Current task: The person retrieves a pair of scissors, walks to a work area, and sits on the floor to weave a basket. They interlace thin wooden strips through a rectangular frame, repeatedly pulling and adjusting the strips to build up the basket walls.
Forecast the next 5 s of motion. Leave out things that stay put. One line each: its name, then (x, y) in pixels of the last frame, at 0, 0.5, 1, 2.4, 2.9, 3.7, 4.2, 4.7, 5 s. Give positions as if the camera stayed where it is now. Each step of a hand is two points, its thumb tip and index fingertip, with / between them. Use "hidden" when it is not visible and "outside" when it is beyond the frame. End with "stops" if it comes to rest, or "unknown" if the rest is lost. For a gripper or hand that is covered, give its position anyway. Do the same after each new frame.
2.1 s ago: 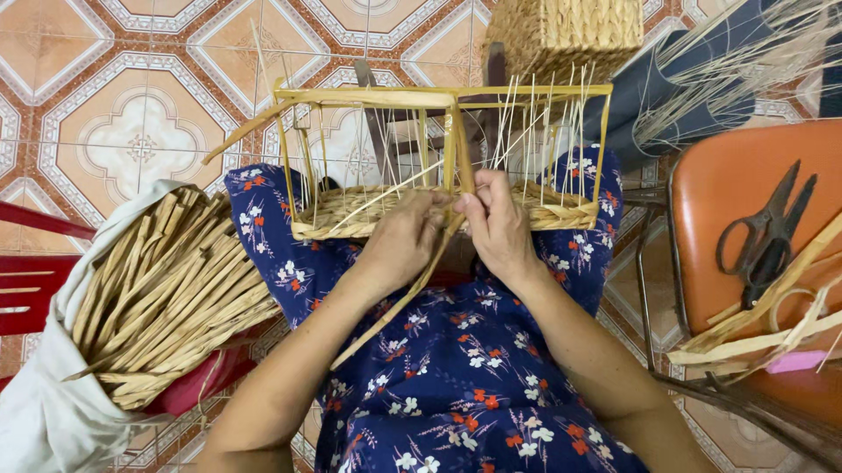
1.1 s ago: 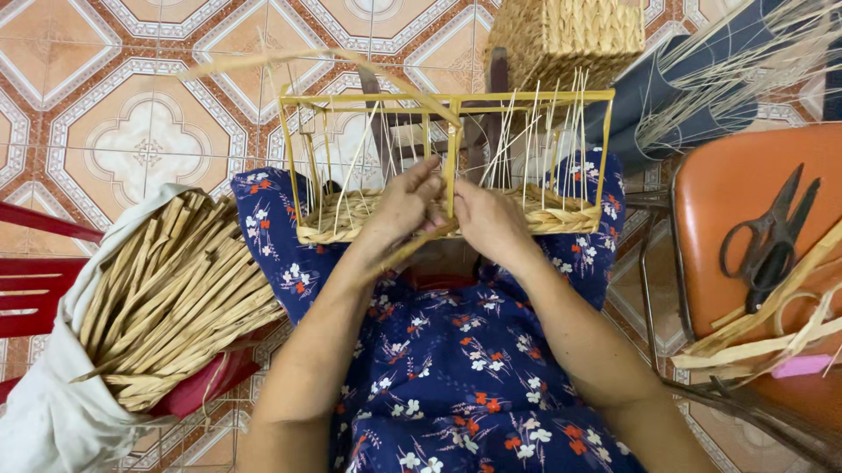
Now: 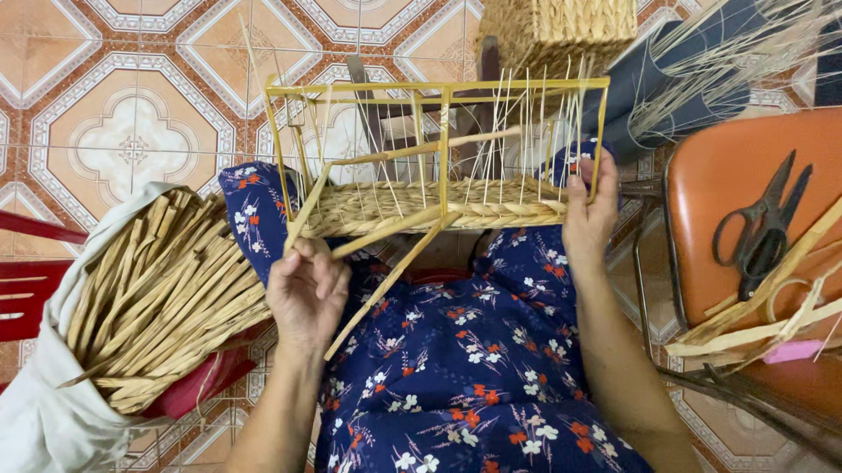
rectangular yellow basket frame, partly woven: (438, 158) (446, 158) (475, 159) (469, 147) stops
long dried weaving strip: (329, 167) (296, 265) (204, 276) (386, 272) (446, 232) (255, 288) (299, 290) (391, 340) (281, 268)
short dried weaving strip: (384, 289) (384, 289) (384, 289) (418, 165) (360, 245) (402, 211) (403, 233) (404, 255) (405, 268)
left hand: (300, 248)/(318, 248) (181, 263)/(236, 251) (115, 304)/(186, 298) (443, 200)/(455, 195) (433, 237)/(440, 202) (388, 218)/(389, 196) (411, 195)/(429, 197) (445, 247)/(444, 203) (369, 237)/(365, 220)
right hand: (576, 177)/(601, 148) (600, 173)/(599, 152) (627, 167)/(631, 145) (469, 189)/(470, 177) (467, 198)/(457, 190) (436, 218)/(432, 200) (451, 191)/(450, 185) (443, 196)/(436, 194) (433, 202)/(432, 194)

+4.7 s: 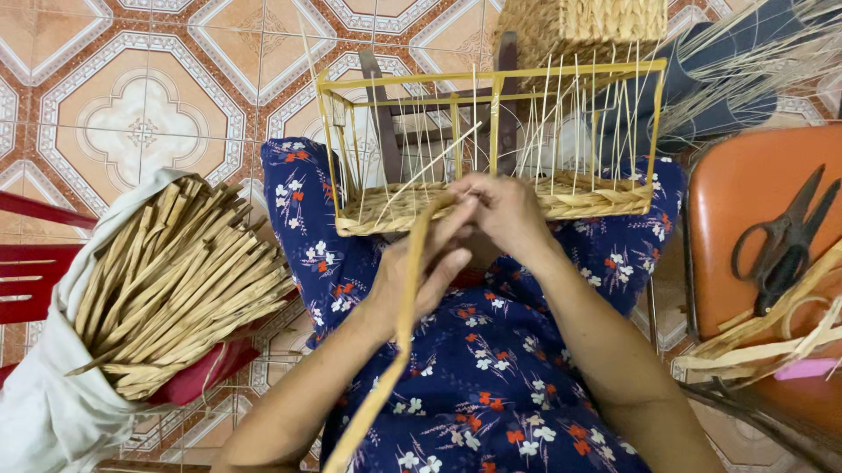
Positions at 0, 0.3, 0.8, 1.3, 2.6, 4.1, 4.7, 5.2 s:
long dried weaving strip: (401, 342) (295, 266) (277, 250) (257, 234) (289, 328) (257, 156) (298, 61) (267, 262)
short dried weaving strip: (420, 259) (421, 272) (436, 219) (407, 175) (364, 219) (388, 209) (408, 224) (388, 248)
left hand: (464, 253)/(465, 209) (385, 238)/(382, 221) (405, 243)/(430, 210) (429, 216)/(423, 209) (405, 242)/(398, 231) (350, 202)/(345, 188) (418, 181)/(413, 179) (351, 230)/(340, 216)
right hand: (461, 198)/(453, 196) (452, 205)/(451, 197) (472, 181)/(468, 181) (442, 197)/(444, 192) (432, 205)/(430, 199) (411, 208)/(413, 198) (440, 197)/(437, 189) (420, 208)/(416, 204)

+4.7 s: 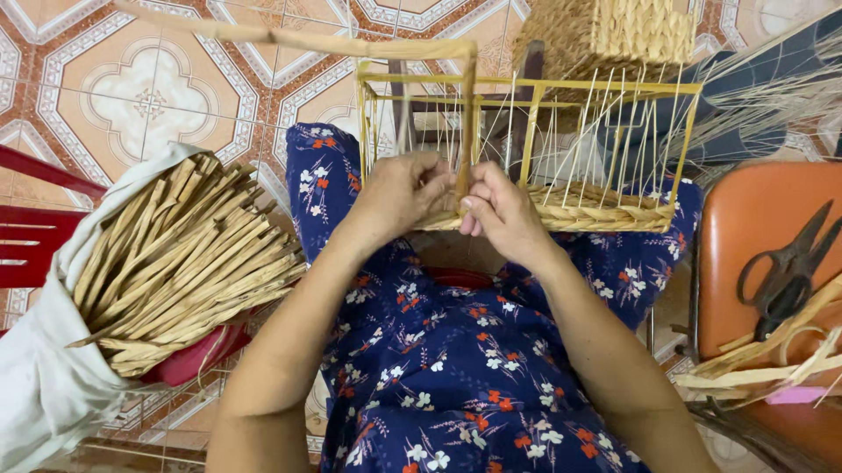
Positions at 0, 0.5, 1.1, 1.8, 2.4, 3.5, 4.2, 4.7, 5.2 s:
long dried weaving strip: (342, 46) (293, 247) (269, 253) (287, 289) (283, 305) (353, 275) (363, 265) (294, 298) (388, 252)
short dried weaving strip: (437, 221) (411, 243) (401, 212) (414, 183) (396, 193) hidden hidden hidden hidden
slender tan weaving strip: hidden hidden hidden hidden hidden hidden (113, 285) (262, 268) (267, 249)
left hand: (452, 178)/(446, 176) (382, 222)/(373, 206) (394, 204)/(390, 191) (442, 238)/(439, 224) (406, 218)/(399, 209) (217, 224)/(204, 226) (236, 163)/(241, 152) (406, 222)/(404, 210) (416, 225)/(417, 206)
right hand: (469, 197)/(467, 188) (448, 205)/(443, 201) (425, 216)/(422, 195) (432, 193)/(425, 186) (427, 220)/(421, 209) (487, 198)/(481, 184) (462, 213)/(451, 189) (443, 221)/(446, 215) (440, 236)/(445, 230)

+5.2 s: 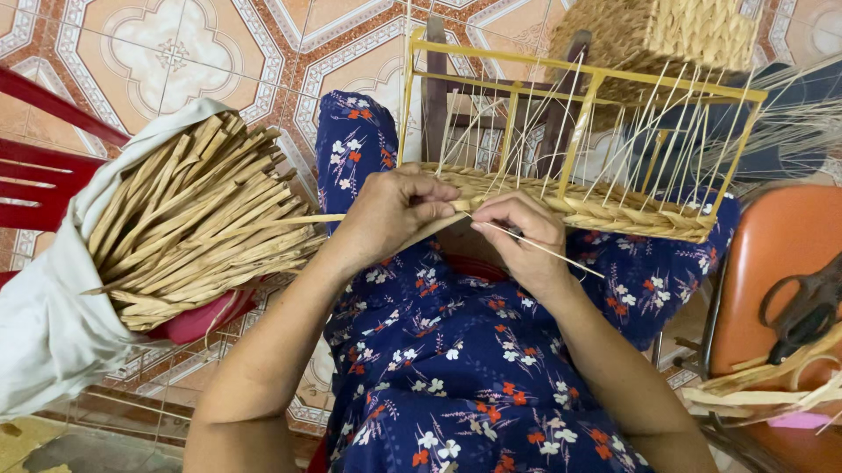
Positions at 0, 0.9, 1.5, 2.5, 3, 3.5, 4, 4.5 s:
long dried weaving strip: (418, 235) (369, 159) (333, 104) (422, 220) (387, 224) (274, 229) (313, 113) (383, 201)
slender tan weaving strip: (296, 219) (315, 215) (285, 232) (420, 180) (237, 201) (274, 218) (232, 196) (213, 80)
left hand: (450, 211)/(454, 191) (425, 228)/(451, 180) (434, 196)/(417, 188) (411, 206)/(405, 183) (379, 192)/(370, 178) (402, 204)/(410, 187) (414, 179)/(413, 176) (392, 133)/(409, 150)
right hand: (474, 225)/(481, 219) (458, 171)/(461, 170) (448, 178)/(449, 171) (447, 191)/(437, 175) (442, 178)/(447, 180) (422, 207)/(426, 180) (430, 179)/(434, 166) (438, 173)/(436, 167)

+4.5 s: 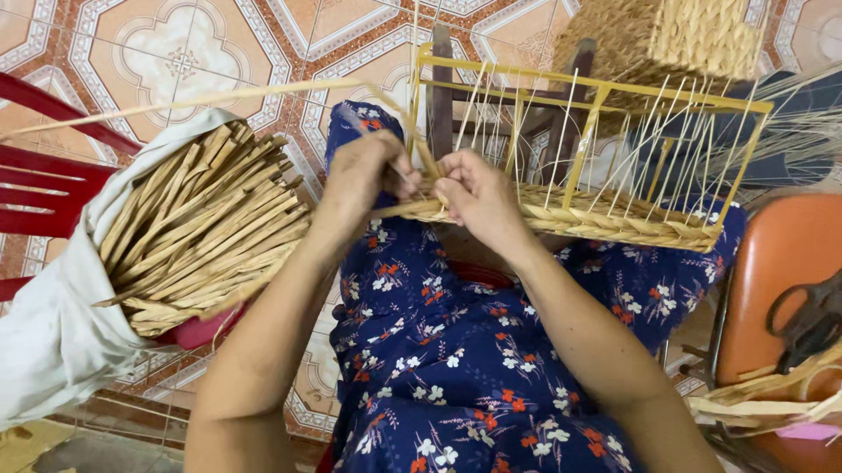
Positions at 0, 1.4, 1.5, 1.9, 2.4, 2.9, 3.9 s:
rectangular yellow basket frame, partly woven: (583, 155) (578, 155) (578, 158) (579, 157) (580, 163) (578, 159) (597, 166)
long dried weaving strip: (388, 212) (264, 180) (322, 122) (404, 88) (424, 94) (273, 190) (366, 176)
slender tan weaving strip: (224, 96) (255, 243) (247, 241) (277, 260) (258, 269) (254, 272) (348, 206)
left hand: (397, 146)/(414, 162) (385, 172)/(368, 164) (387, 183)/(372, 182) (398, 166)/(416, 159) (379, 160)/(377, 176) (391, 234)/(374, 228) (352, 148)/(350, 145)
right hand: (443, 184)/(440, 178) (402, 196)/(405, 187) (411, 182)/(419, 175) (419, 181)/(425, 174) (428, 182)/(415, 175) (416, 184)/(408, 163) (411, 193)/(424, 180)

